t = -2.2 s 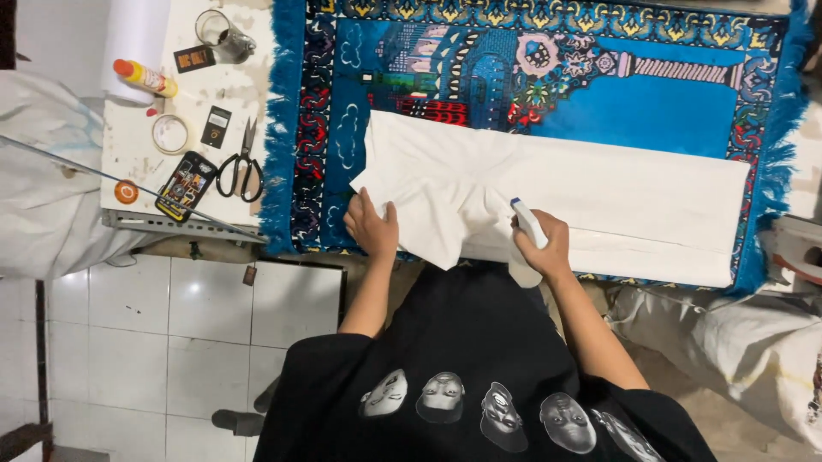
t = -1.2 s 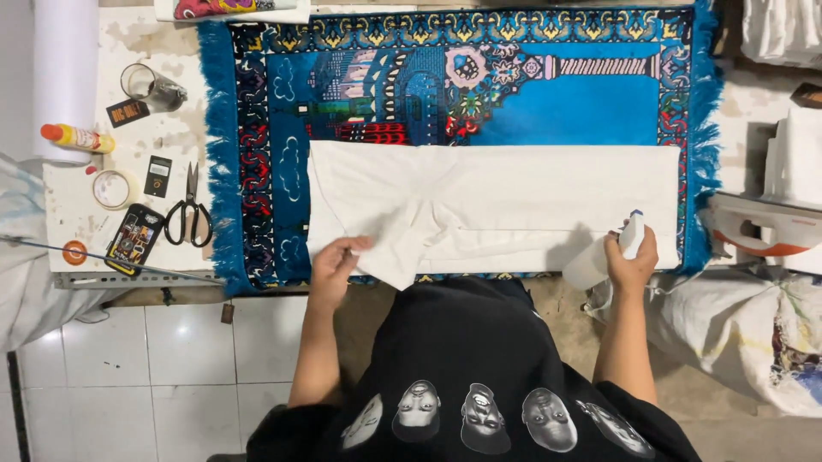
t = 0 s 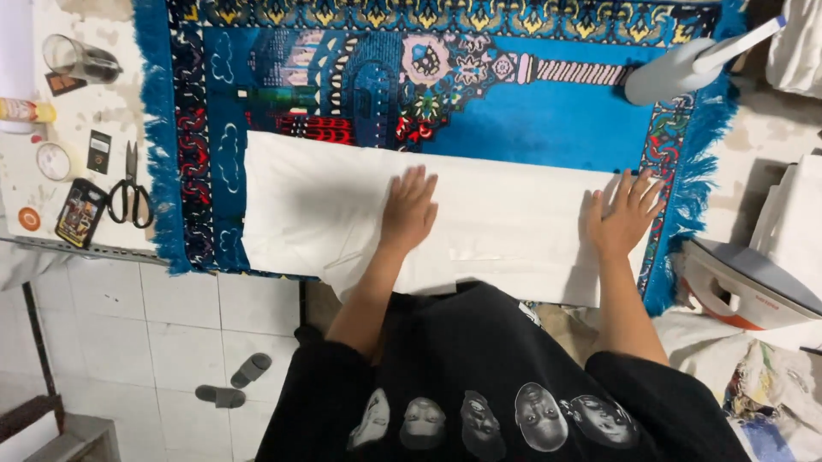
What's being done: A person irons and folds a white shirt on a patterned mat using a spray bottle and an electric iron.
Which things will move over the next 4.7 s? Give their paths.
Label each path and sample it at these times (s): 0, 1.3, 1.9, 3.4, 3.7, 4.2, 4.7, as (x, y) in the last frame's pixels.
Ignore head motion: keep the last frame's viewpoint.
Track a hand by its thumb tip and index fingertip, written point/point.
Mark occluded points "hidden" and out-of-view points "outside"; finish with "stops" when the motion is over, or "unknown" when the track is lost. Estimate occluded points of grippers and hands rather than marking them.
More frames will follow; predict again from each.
white and orange electric iron: (745, 290) (745, 290) (745, 290) (583, 214) (591, 226) (596, 229) (614, 230)
left hand: (434, 203)/(436, 177) (294, 133)/(268, 119) (396, 163)/(382, 141) (477, 222)/(470, 189) stops
right hand: (599, 186)/(631, 165) (613, 203)/(638, 176) (606, 226)/(631, 207) (587, 204)/(608, 186) (596, 216)/(620, 199) (603, 224)/(629, 202) (626, 230)/(651, 207)

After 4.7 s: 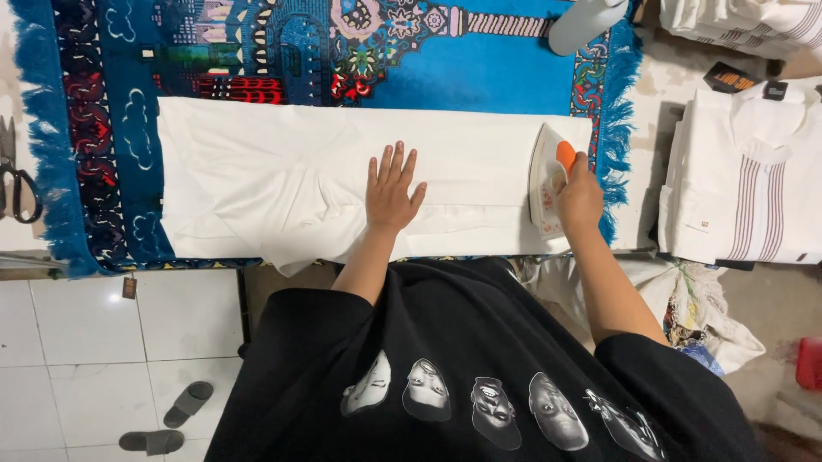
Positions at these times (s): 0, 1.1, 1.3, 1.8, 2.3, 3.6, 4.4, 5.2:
white and orange electric iron: (552, 181) (535, 138) (558, 136) (467, 133) (423, 135) (547, 136) (406, 130) (251, 114)
left hand: (425, 184)/(414, 151) (421, 184)/(392, 151) (421, 182)/(390, 148) (322, 124)/(306, 100) (318, 126)/(300, 100) (318, 126)/(298, 103) (215, 119)/(194, 101) (187, 133)/(158, 113)
right hand: (562, 180)/(581, 155) (545, 140)/(549, 120) (568, 139)/(570, 119) (478, 143)/(478, 120) (433, 137)/(432, 119) (549, 138)/(557, 121) (425, 126)/(421, 122) (273, 113)/(268, 97)

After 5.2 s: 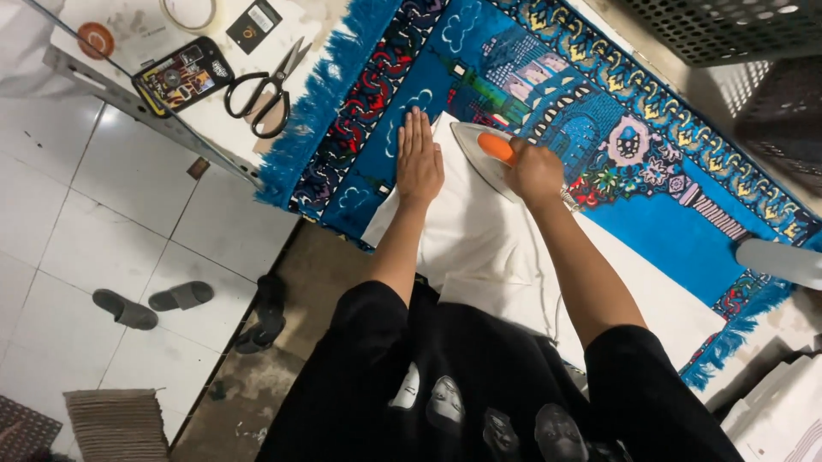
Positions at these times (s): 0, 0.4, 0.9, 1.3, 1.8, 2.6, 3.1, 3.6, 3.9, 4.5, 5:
white and orange electric iron: (493, 158) (524, 180) (634, 264) (685, 303) (608, 274) (495, 192) (488, 170) (525, 211) (600, 260) (703, 341) (767, 367)
left hand: (436, 143)/(426, 113) (435, 141)/(426, 111) (432, 136)/(422, 109) (435, 144)/(415, 121) (468, 299)/(441, 277) (465, 296)/(442, 272) (463, 297)/(444, 272) (461, 294)/(458, 272) (473, 291)/(487, 274) (460, 291)/(478, 280) (512, 308)/(520, 286)
right hand: (510, 168)/(512, 151) (535, 192)/(543, 175) (642, 267)/(654, 268) (691, 305)/(701, 308) (612, 287)/(616, 267) (510, 196)/(512, 181) (504, 179)/(508, 160) (539, 214)/(545, 198) (607, 269)/(621, 260) (716, 346)/(725, 343) (770, 383)/(791, 396)

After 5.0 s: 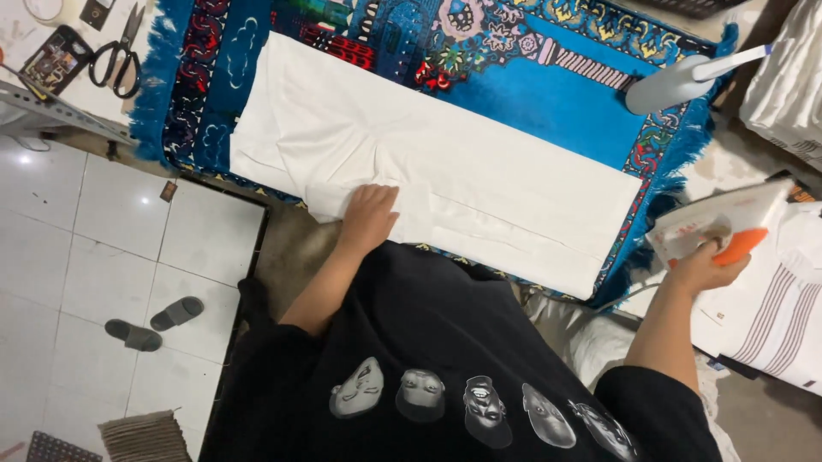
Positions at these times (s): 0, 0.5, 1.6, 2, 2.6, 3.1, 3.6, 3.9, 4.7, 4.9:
white shirt: (430, 173) (436, 179) (434, 170) (439, 175) (443, 172) (437, 173) (442, 178) stops
white and orange electric iron: (717, 228) (694, 266) (687, 270) stops
left hand: (394, 211)/(395, 186) (413, 205)/(407, 205) (326, 177)/(339, 149) (313, 126)/(317, 124) (338, 66)/(334, 75) (351, 95)/(319, 58) (383, 140)/(346, 88) (371, 155)/(344, 94) (398, 200)/(405, 161) (372, 118)/(358, 76)
right hand: (719, 242)/(744, 248) (672, 262)/(713, 301) (522, 246)/(524, 220) (518, 263)/(537, 219) (559, 196)/(551, 197) (544, 201)/(548, 186) (580, 189)/(587, 210) (598, 188)/(591, 196) (568, 198)/(582, 196) (567, 199)/(582, 197)

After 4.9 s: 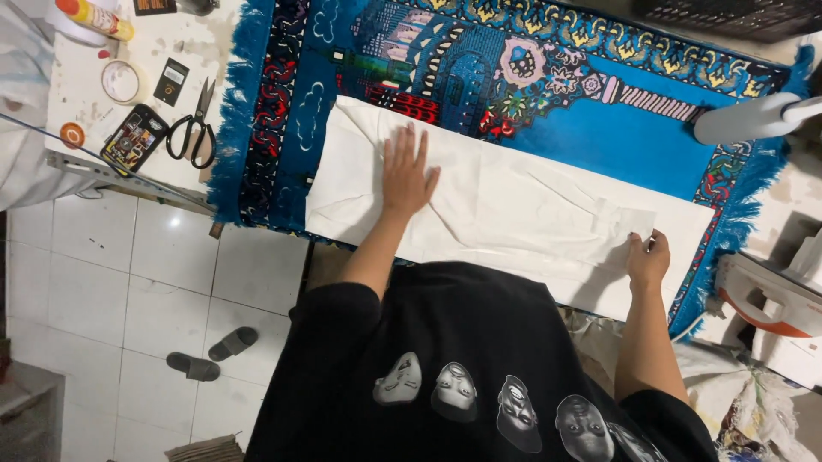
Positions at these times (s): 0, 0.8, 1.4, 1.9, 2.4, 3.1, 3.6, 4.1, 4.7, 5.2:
white shirt: (503, 213) (499, 210) (496, 209) (478, 214) (493, 214) (490, 212) (485, 215) (485, 209) (507, 211) (508, 215)
left hand: (439, 170)/(427, 134) (466, 206)/(462, 172) (413, 179)/(387, 143) (373, 205)/(343, 180) (382, 223)/(377, 195) (397, 265)/(397, 243) (388, 197)/(385, 178) (380, 202)/(367, 199) (377, 210)/(365, 207) (371, 207)/(360, 209)
right hand: (636, 232)/(651, 229) (638, 234)/(651, 234) (542, 194)/(546, 180) (376, 161)/(379, 147) (508, 220)/(510, 210) (510, 225)/(505, 215) (471, 168)/(454, 165) (455, 88)/(450, 71) (459, 242)/(467, 245) (444, 249)/(456, 248)

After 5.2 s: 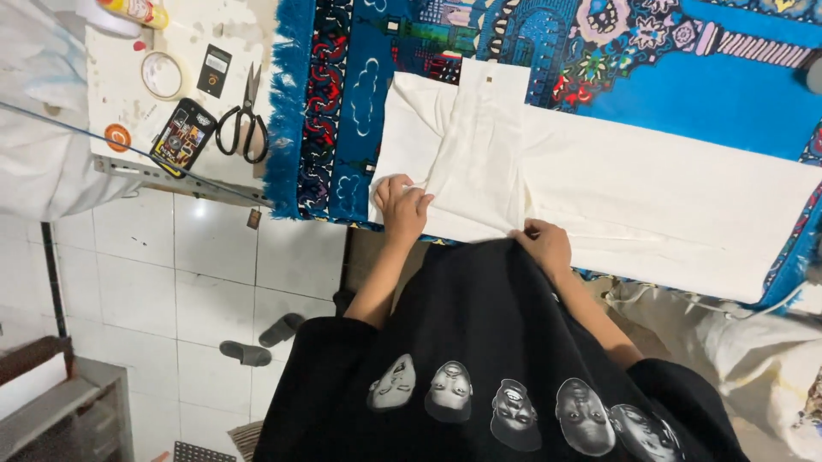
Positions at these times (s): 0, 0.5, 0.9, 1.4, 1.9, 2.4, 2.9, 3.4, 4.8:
white shirt: (578, 193) (588, 198) (590, 196) (581, 195) (591, 191) (591, 191) (591, 191) (576, 189) (512, 178)
left hand: (433, 195)/(421, 198) (445, 127)/(450, 109) (459, 104)/(457, 91) (456, 94)/(457, 81) (487, 134)/(484, 94) (488, 191)/(484, 155) (481, 191)/(488, 156) (550, 238)/(554, 209) (589, 204)/(555, 167)
right hand: (514, 234)/(524, 232) (519, 178)/(528, 167) (496, 125)/(506, 96) (502, 110)/(505, 92) (487, 140)/(505, 109) (488, 217)/(501, 183) (734, 294)/(751, 290) (740, 235)/(761, 255) (590, 253)/(590, 224)

